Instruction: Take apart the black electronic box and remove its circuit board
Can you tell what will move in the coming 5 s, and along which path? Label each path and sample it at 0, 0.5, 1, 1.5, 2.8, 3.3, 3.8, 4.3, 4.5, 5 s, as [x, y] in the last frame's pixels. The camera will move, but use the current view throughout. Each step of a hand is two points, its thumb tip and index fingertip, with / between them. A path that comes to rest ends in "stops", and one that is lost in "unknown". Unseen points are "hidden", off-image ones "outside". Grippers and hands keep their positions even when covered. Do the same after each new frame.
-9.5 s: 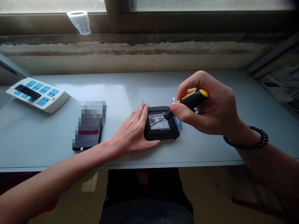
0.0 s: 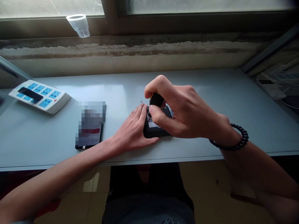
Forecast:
black and yellow screwdriver: [155, 103] [154, 104] [161, 102] [186, 90] [191, 84] [192, 91] [189, 102] [188, 106] stops
right hand: [155, 106]/[151, 105] [144, 111]/[150, 107] [145, 106]/[156, 104] [183, 74]/[188, 79] [195, 89]/[196, 84] [194, 98]/[194, 96] [190, 113]/[198, 110] [188, 117]/[198, 115] [183, 116]/[199, 115] [178, 103]/[193, 109]

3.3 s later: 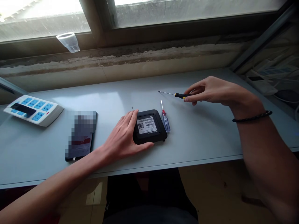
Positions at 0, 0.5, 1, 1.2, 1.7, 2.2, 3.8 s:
black and yellow screwdriver: [178, 95] [175, 106] [174, 111] [174, 112] [174, 114] stops
small screwdriver with clear blue and red handle: [165, 117] [165, 117] [165, 117] [165, 117] [165, 117] [165, 117] [185, 112]
left hand: [151, 142]/[138, 110] [150, 143]/[137, 111] [152, 144]/[137, 109] [154, 149]/[139, 109] [151, 143]/[142, 110] [149, 143]/[144, 110] [149, 143]/[140, 111]
right hand: [182, 101]/[184, 99] [181, 116]/[188, 112] [180, 120]/[189, 118] [174, 120]/[190, 118] [166, 107]/[182, 112] [162, 118]/[179, 127] [187, 111]/[181, 112]

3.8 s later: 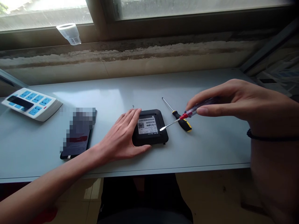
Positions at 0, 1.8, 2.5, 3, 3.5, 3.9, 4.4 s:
black and yellow screwdriver: [176, 114] [176, 114] [176, 114] [176, 114] [176, 114] [181, 112] [194, 116]
small screwdriver with clear blue and red handle: [189, 113] [186, 131] [190, 130] [187, 132] [184, 133] stops
left hand: [148, 145]/[141, 110] [148, 143]/[140, 109] [157, 148]/[145, 109] [166, 145]/[156, 116] [166, 145]/[158, 112] [170, 146]/[156, 113] [167, 141]/[157, 114]
right hand: [193, 113]/[185, 114] [185, 139]/[186, 138] [185, 135]/[207, 139] unknown

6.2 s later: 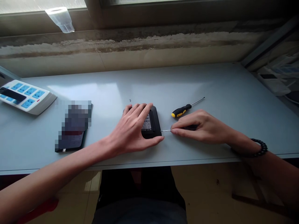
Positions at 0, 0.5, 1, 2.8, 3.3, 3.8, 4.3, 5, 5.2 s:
small screwdriver with clear blue and red handle: [180, 129] [181, 128] [185, 124] hidden [179, 126] [173, 127] [171, 129] stops
left hand: [161, 136]/[155, 106] [161, 135]/[153, 105] [161, 135]/[153, 105] [161, 136]/[154, 108] [160, 136]/[153, 109] [160, 136]/[151, 105] [159, 136]/[152, 113] [165, 143]/[154, 117] [164, 141]/[154, 116]
right hand: [173, 131]/[175, 138] [176, 131]/[181, 138] [180, 128]/[186, 134] unknown

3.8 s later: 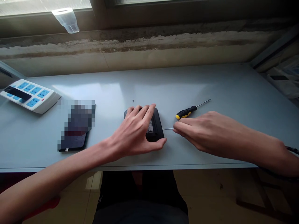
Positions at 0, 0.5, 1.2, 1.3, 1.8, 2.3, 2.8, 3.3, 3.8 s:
left hand: [163, 138]/[155, 106] [162, 138]/[155, 114] [168, 146]/[157, 118] [167, 143]/[157, 117] [165, 141]/[157, 117] stops
right hand: [185, 130]/[192, 137] [195, 129]/[193, 141] [168, 133]/[180, 137] [168, 133]/[177, 137] [178, 130]/[187, 133] [178, 129]/[193, 133] [177, 128]/[194, 131] [186, 124]/[198, 130] [174, 127]/[194, 129]

